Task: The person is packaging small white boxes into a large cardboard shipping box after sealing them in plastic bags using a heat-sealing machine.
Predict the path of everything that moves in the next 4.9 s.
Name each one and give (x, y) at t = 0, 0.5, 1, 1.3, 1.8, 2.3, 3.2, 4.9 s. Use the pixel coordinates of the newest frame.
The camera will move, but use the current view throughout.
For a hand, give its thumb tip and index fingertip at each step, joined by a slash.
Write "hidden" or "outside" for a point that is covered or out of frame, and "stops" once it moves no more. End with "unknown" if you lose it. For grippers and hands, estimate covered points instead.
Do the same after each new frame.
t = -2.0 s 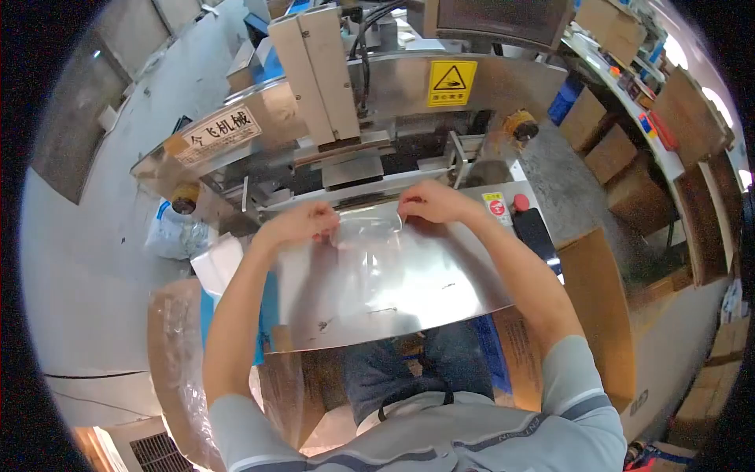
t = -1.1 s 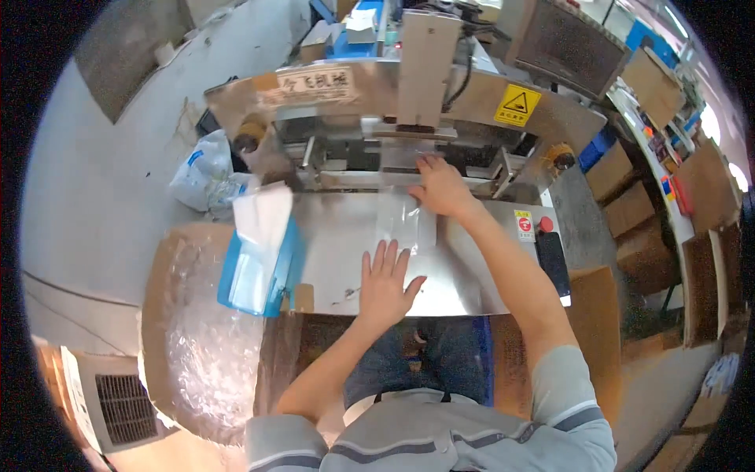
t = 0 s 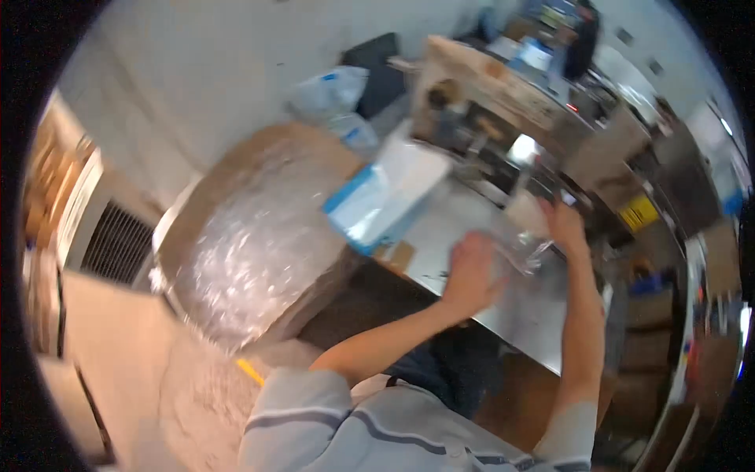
small white box-shaped pack: (527, 212) (527, 212) (527, 212) (527, 242) (538, 314) (599, 405) outside hidden
left hand: (506, 280)/(493, 239) (493, 275)/(476, 238) (502, 240)/(481, 212) (513, 230)/(497, 217) (529, 279)/(524, 257) (513, 225)/(499, 217) (518, 313)/(528, 290) (250, 196)/(239, 184)
right hand: (547, 202)/(555, 201) (542, 260)/(552, 249) (536, 267)/(543, 256) (539, 256)/(537, 246) (530, 319)/(544, 285) (595, 417)/(609, 410) outside (552, 387)/(566, 380)

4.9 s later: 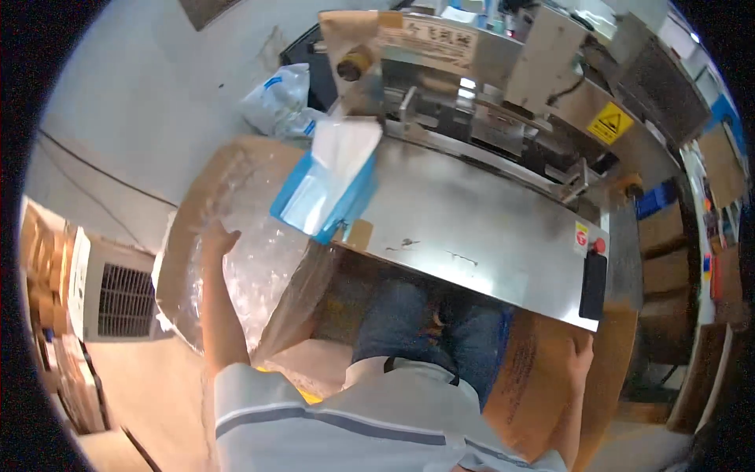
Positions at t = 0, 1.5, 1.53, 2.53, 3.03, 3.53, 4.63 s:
clear plastic bag: hidden (495, 314) (494, 317) (484, 317) (475, 320) (483, 265) (490, 182)
left hand: (232, 212)/(221, 205) (490, 310)/(491, 303) (487, 312)/(486, 306) (481, 330)/(514, 307) (461, 315)/(456, 308) (470, 238)/(463, 239) (496, 257)/(488, 224)
right hand: (573, 338)/(588, 328) (510, 316)/(514, 312) (512, 319)/(515, 314) (489, 330)/(491, 327) (496, 335)/(494, 330) (522, 269)/(521, 270) (503, 164)/(513, 144)

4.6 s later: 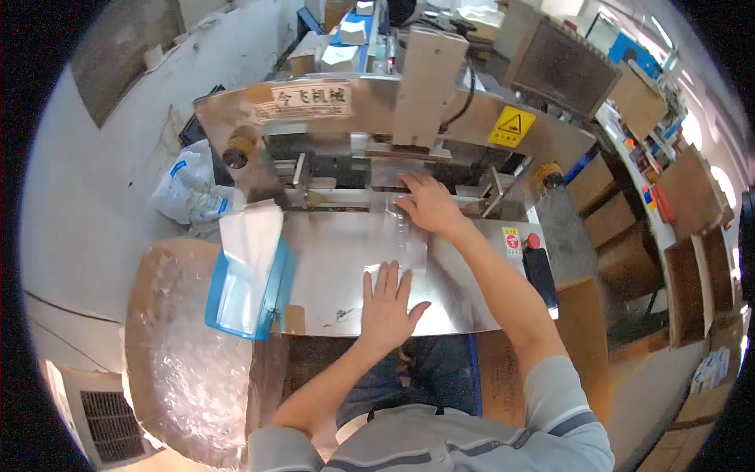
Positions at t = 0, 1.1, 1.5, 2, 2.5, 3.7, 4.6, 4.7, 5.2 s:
small white box-shaped pack: hidden (400, 220) (400, 220) (400, 220) (422, 231) (594, 311) (518, 329) (509, 322) (518, 317)
left hand: (428, 298)/(409, 269) (415, 290)/(377, 261) (408, 288)/(371, 259) (389, 252)/(359, 232) (383, 244)/(384, 236) (370, 209)/(355, 209) (441, 306)/(437, 274) stops
right hand: (407, 202)/(412, 179) (405, 182)/(414, 160) (440, 207)/(445, 188) (441, 243)/(447, 226) (433, 259)/(449, 216) (590, 318)/(589, 312) (498, 335)/(495, 335) (499, 340)/(505, 335) (512, 329)/(523, 322)

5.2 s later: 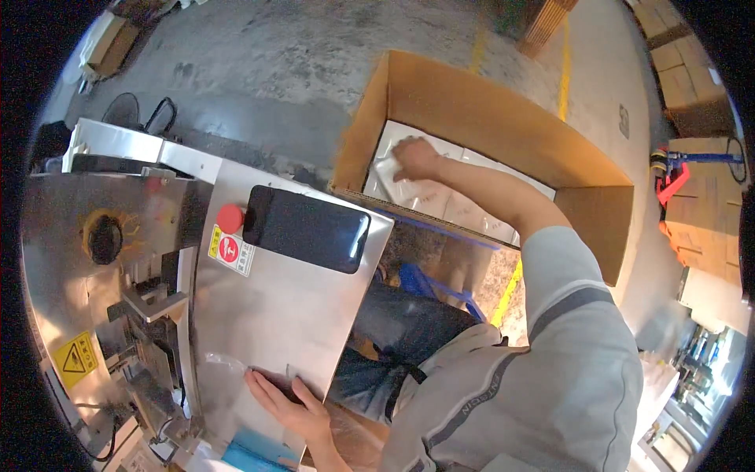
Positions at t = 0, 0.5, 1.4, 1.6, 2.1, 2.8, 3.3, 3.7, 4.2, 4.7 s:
clear plastic bag: hidden hidden hidden hidden (223, 452) outside (368, 438) (358, 420) (373, 422) (376, 413)
left hand: (295, 382)/(259, 372) (297, 380)/(259, 372) outside outside (233, 456)/(231, 456) (294, 468)/(289, 462) (358, 432)/(361, 437) (346, 411)/(349, 414) (367, 423)/(352, 412) (357, 420)/(348, 414)
right hand: (402, 182)/(404, 157) (400, 191)/(415, 198) (392, 153)/(388, 150) (395, 144)/(394, 143) (395, 146)/(395, 144) (344, 388)/(301, 359) (351, 435)/(346, 429) (358, 429)/(354, 419) (367, 411)/(367, 400) (374, 405)/(372, 394)

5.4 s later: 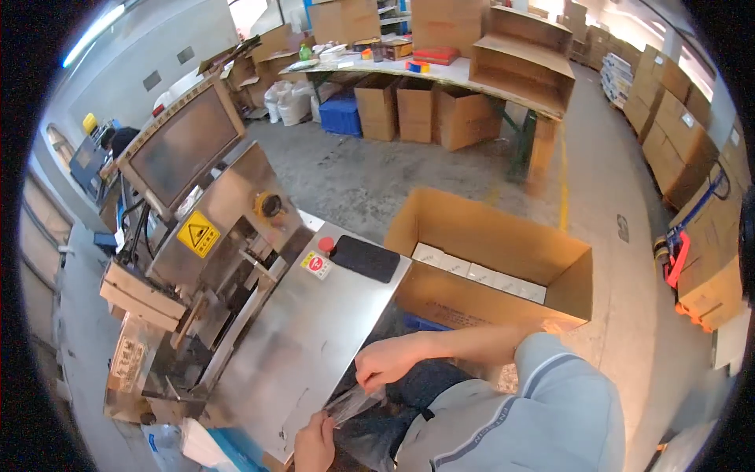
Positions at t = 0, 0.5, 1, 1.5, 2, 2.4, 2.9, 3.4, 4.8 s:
clear plastic bag: (355, 404) (292, 382) (242, 337) (243, 351) (247, 353) (245, 350) hidden hidden hidden
small white box-shaped pack: hidden hidden hidden hidden hidden hidden (235, 358) (235, 358) (363, 301)
left hand: (334, 422)/(331, 419) (268, 386)/(272, 390) (218, 326)/(216, 324) (289, 369)/(263, 363) (307, 377)/(284, 376) (307, 378)/(280, 376) (288, 385)/(253, 394) (290, 387)/(257, 393) (217, 346)/(214, 348)
right hand: (374, 395)/(377, 388) (307, 349)/(307, 350) (234, 295)/(235, 293) (237, 332)/(224, 313) (237, 328)/(224, 313) (223, 323)/(216, 306) (222, 317)/(214, 300) (285, 333)/(277, 316) (382, 292)/(375, 271)

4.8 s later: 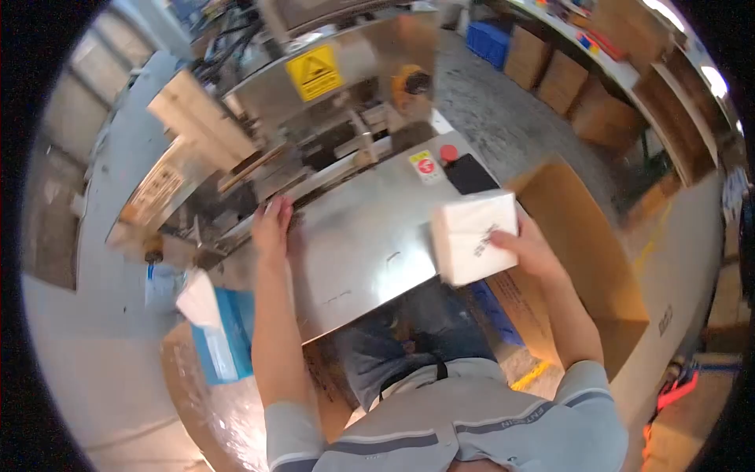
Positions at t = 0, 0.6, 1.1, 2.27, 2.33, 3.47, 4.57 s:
small white box-shaped pack: (475, 237) (562, 240) (538, 207) (527, 214) (527, 214) hidden hidden
left hand: (276, 199)/(271, 199) (379, 266)/(380, 262) (376, 267)/(375, 265) (379, 265)/(380, 261) (379, 265)/(380, 260) (200, 398)/(191, 395) (295, 312)/(293, 304)
right hand: (494, 237)/(493, 210) (559, 249)/(579, 229) (538, 220)/(544, 193) (525, 229)/(520, 239) (523, 232)/(520, 241) (510, 240)/(524, 216) (437, 292)/(440, 252)

